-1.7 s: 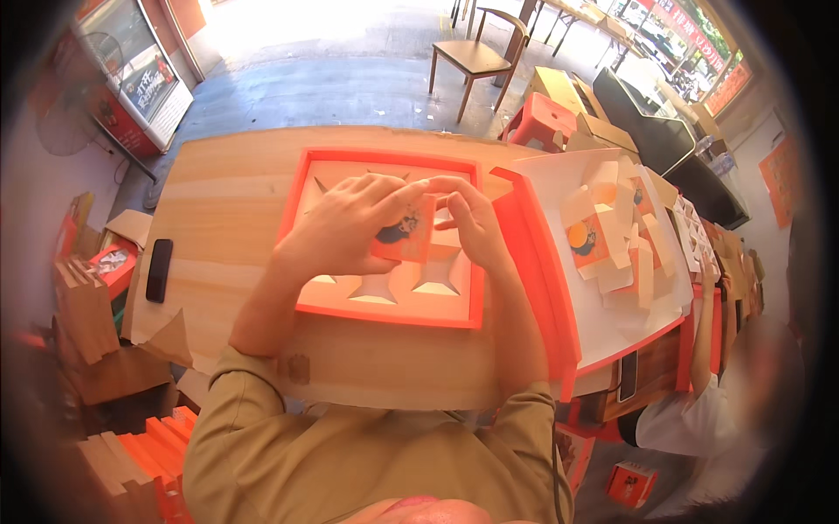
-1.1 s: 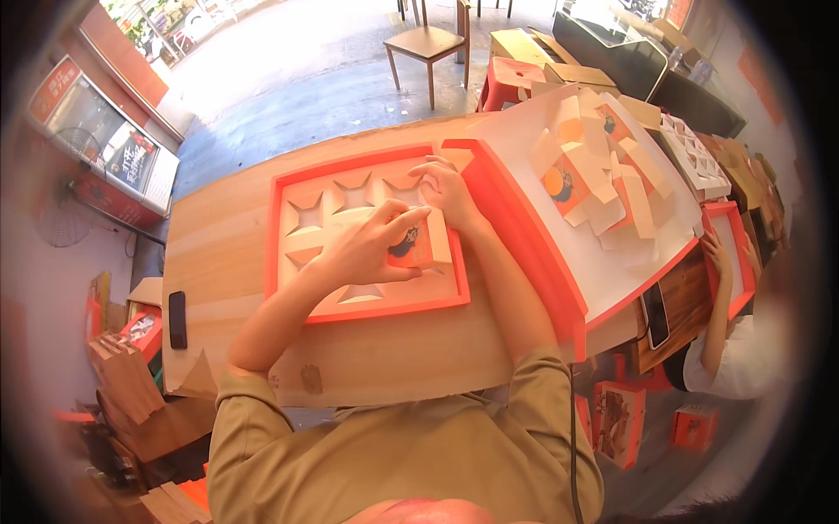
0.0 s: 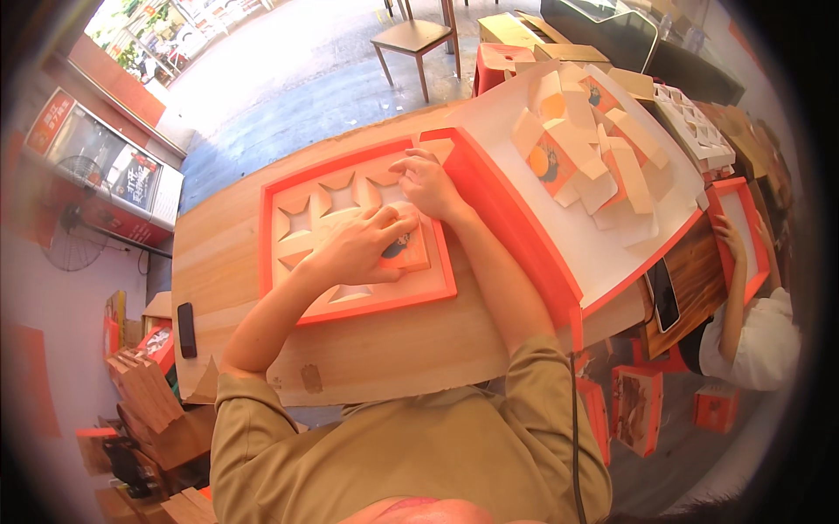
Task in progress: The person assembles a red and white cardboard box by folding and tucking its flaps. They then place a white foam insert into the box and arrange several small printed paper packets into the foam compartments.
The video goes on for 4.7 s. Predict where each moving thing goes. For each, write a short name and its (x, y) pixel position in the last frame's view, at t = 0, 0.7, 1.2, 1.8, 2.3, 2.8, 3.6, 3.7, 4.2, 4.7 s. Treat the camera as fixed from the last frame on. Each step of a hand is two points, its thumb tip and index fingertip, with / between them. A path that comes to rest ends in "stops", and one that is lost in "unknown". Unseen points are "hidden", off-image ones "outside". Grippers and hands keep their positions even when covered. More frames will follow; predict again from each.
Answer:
small orange printed carton: (547, 164) (547, 164) (547, 164) (547, 164) (547, 164) (547, 164) (295, 212) (285, 208) (307, 234) (337, 240)
left hand: (393, 267)/(416, 225) (406, 267)/(416, 223) (406, 267)/(416, 220) (417, 266)/(423, 221) (415, 263)/(423, 217) (531, 165)/(576, 128) (316, 234)/(291, 188) (295, 232)/(253, 177) (315, 243)/(261, 186) (326, 245)/(286, 201)
right hand: (403, 177)/(393, 172) (403, 179)/(396, 172) (403, 177)/(398, 170) (404, 177)/(399, 169) (399, 180)/(394, 171) (390, 191)/(385, 175) (378, 157)/(371, 142) (361, 173)/(352, 144) (329, 240)/(330, 169) (347, 229)/(342, 178)

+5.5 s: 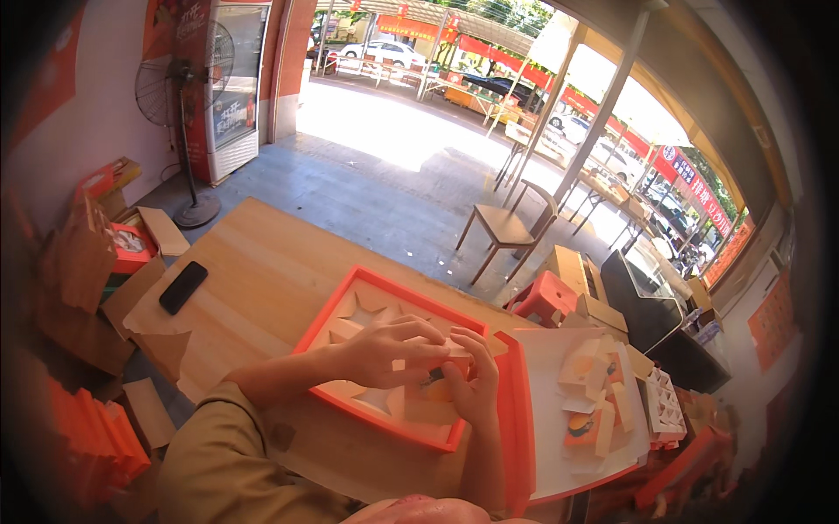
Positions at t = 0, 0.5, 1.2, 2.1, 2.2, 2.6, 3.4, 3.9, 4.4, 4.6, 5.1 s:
small orange printed carton: (435, 371) (448, 370) (430, 365) (427, 364) (427, 365) (424, 360) (437, 346) (423, 375) (385, 381) stops
left hand: (424, 374)/(447, 354) (414, 376)/(449, 345) (427, 371)/(446, 318) (414, 352)/(418, 348) (414, 354)/(416, 351) (414, 371)/(425, 366) (425, 371)/(441, 320) (395, 378)/(448, 351) (368, 403)/(411, 370) (364, 406)/(405, 377) (364, 404)/(405, 380)
right hand: (440, 363)/(451, 335) (485, 342)/(453, 328) (444, 358)/(457, 332) (409, 372)/(450, 324) (407, 373)/(446, 325) (411, 367)/(444, 336) (434, 368)/(465, 321) (429, 369)/(447, 326) (426, 355)/(436, 336) (421, 361)/(429, 344) (420, 361)/(426, 350)

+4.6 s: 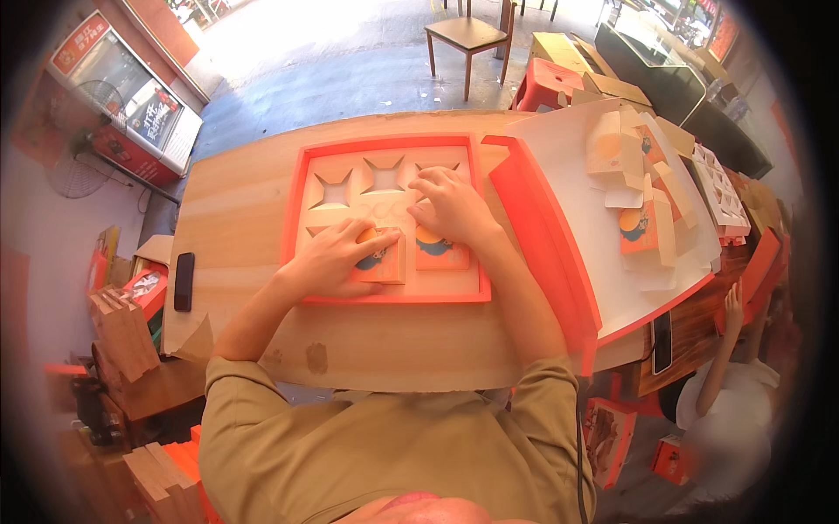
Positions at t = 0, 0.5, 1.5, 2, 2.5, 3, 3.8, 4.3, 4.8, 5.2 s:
small orange printed carton: (610, 148) (610, 148) (610, 148) (610, 148) (610, 148) (599, 129) (383, 199) (391, 184) (397, 176) (393, 191)
left hand: (375, 288)/(398, 236) (375, 286)/(402, 239) (381, 271)/(396, 222) (384, 276)/(399, 223) (400, 293)/(415, 231) (378, 303)/(406, 236) (400, 254)/(364, 140) (411, 230)/(363, 140) (384, 204)/(341, 142) (393, 212)/(352, 138)
right hand: (414, 208)/(415, 185) (413, 209)/(416, 192) (403, 207)/(410, 198) (440, 156)/(440, 140) (593, 158)/(601, 151) (594, 145)/(599, 133) (396, 235)/(424, 221) (420, 190)/(410, 157) (407, 197)/(427, 142) (402, 211)/(417, 131)

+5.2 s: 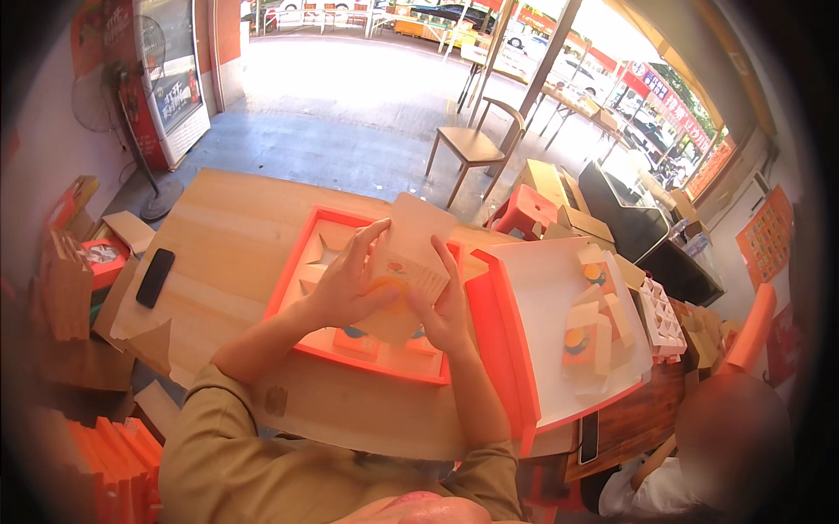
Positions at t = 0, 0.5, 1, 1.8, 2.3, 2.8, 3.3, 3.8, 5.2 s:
small orange printed carton: (408, 275) (407, 288) (405, 292) (408, 296) (406, 304) (411, 269) (411, 282) (393, 297) (393, 298)
left hand: (397, 291)/(385, 220) (399, 296)/(396, 245) (383, 273)/(390, 261) (393, 294)/(416, 266) (395, 313)/(421, 262) (394, 289)/(386, 222) (394, 293)/(398, 239) (376, 264)/(383, 229) (385, 284)/(392, 273)
right hand: (407, 293)/(437, 233) (410, 290)/(431, 248) (402, 298)/(440, 238) (404, 293)/(428, 243) (425, 276)/(421, 262) (441, 269)/(435, 239) (412, 293)/(443, 240) (398, 307)/(410, 255) (388, 314)/(409, 255)

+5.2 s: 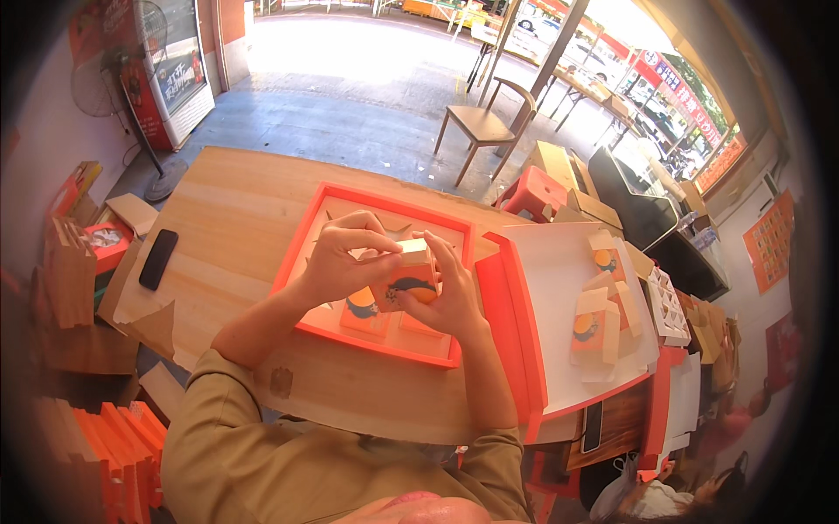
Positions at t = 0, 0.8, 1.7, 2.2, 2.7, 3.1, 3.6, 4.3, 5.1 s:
small orange printed carton: (402, 278) (412, 244) (324, 261) (322, 272) (319, 277) (321, 277) (321, 279) (314, 266) (318, 276)
left hand: (395, 263)/(401, 251) (403, 293)/(419, 220) (325, 296)/(339, 232) (321, 299)/(341, 250) (312, 299)/(339, 256) (312, 299)/(341, 256) (318, 300)/(339, 253) (302, 290)/(320, 242) (306, 293)/(347, 256)
right hand: (396, 294)/(419, 233) (427, 262)/(453, 216) (416, 260)/(426, 223) (400, 276)/(402, 258) stops

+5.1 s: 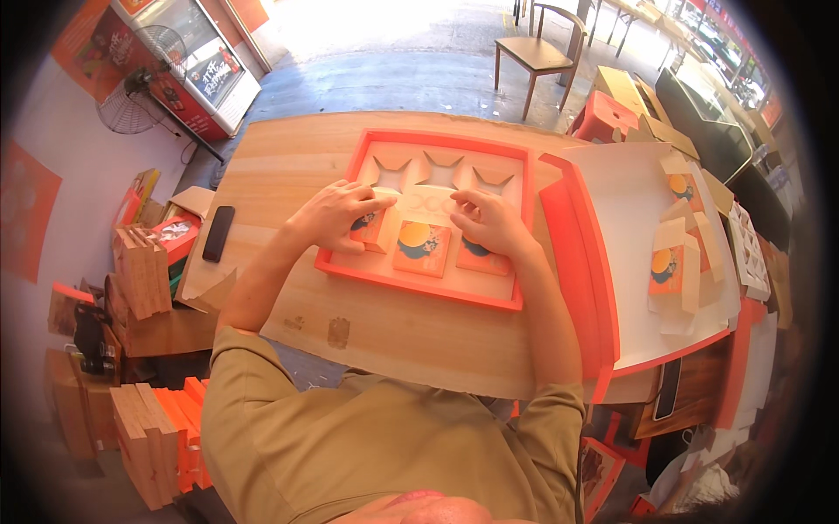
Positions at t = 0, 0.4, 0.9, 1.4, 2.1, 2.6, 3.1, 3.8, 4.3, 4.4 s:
small orange printed carton: (666, 267) (666, 267) (666, 267) (666, 267) (679, 247) (671, 244) (421, 165) (445, 208) stops
left hand: (359, 242)/(395, 199) (359, 242)/(396, 199) (369, 244)/(397, 198) (387, 249)/(405, 200) (386, 249)/(395, 199) (411, 271)/(437, 207) (406, 184)/(400, 123) (417, 183)/(436, 173) (412, 162)/(426, 139) (419, 174)/(429, 138)
right hand: (455, 215)/(456, 200) (454, 214)/(457, 200) (455, 214)/(458, 200) (456, 215)/(458, 199) (657, 239)/(693, 222) (670, 259)/(707, 239) (442, 203)/(480, 117) (459, 207)/(463, 168) stops

